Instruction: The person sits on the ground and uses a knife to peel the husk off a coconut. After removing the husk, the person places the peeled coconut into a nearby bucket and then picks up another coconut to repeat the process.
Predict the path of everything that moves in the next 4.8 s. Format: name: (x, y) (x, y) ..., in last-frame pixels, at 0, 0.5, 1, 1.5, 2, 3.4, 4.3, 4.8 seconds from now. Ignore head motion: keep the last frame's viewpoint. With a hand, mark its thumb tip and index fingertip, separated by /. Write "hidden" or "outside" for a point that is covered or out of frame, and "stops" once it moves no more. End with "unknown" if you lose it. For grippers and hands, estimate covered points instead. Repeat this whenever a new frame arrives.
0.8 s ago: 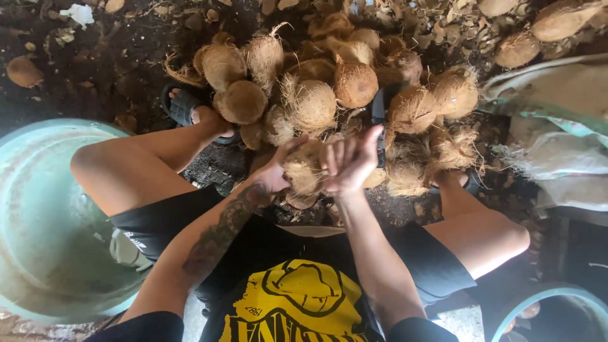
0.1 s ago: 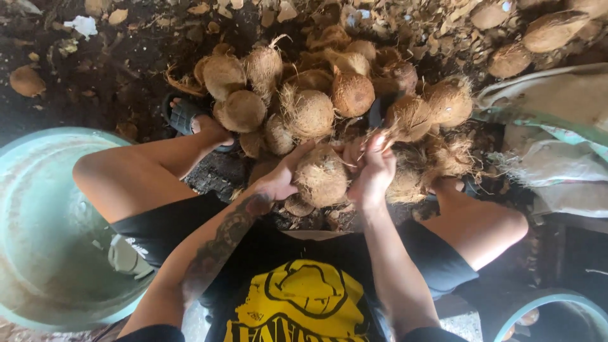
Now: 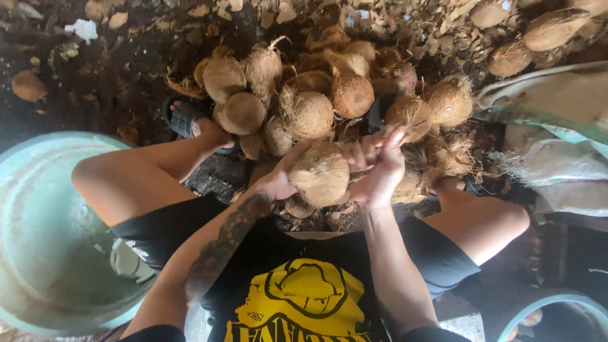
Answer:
brown fibrous coconut: (320, 175) (316, 190) (305, 184) (307, 170) (301, 182) (296, 180) (303, 159) (301, 170)
tuft of coconut husk fiber: (359, 158) (345, 155) (518, 138) hidden hidden hidden hidden hidden
left hand: (319, 131)/(337, 140) (321, 202)/(327, 183) (307, 178)/(317, 160) (300, 138)/(307, 145) (300, 152)/(306, 154) (294, 165)/(302, 155) (298, 138)/(289, 144) (305, 146)/(293, 147)
right hand: (409, 133)/(376, 141) (390, 133)/(366, 137) (516, 129)/(536, 136) (380, 143)/(379, 132) (380, 132)/(350, 149) (328, 163)/(328, 166) (327, 164)/(327, 161) (307, 171)/(316, 158)

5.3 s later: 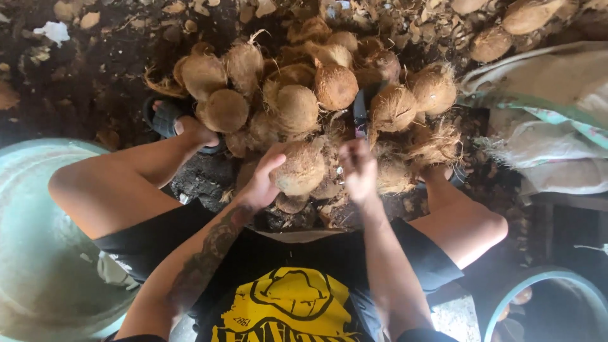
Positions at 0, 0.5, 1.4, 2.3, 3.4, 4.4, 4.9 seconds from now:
brown fibrous coconut: (298, 168) (285, 178) (267, 149) (269, 150) (267, 152) (271, 154) (266, 156)
large dark-bladed knife: (360, 120) (360, 120) (357, 118) (293, 226) (377, 223) (300, 195) (301, 186)
left hand: (288, 154)/(298, 146) (265, 145)/(292, 143) (242, 126)/(269, 122) (264, 152)/(254, 130) (254, 130)/(261, 130) (257, 136)/(271, 139) (245, 132)/(270, 133)
right hand: (337, 152)/(336, 149) (405, 128)/(412, 120) (352, 150)/(370, 138) (298, 243)/(290, 224) (301, 224)/(301, 225) (309, 233)/(308, 239) (304, 230)/(308, 240)

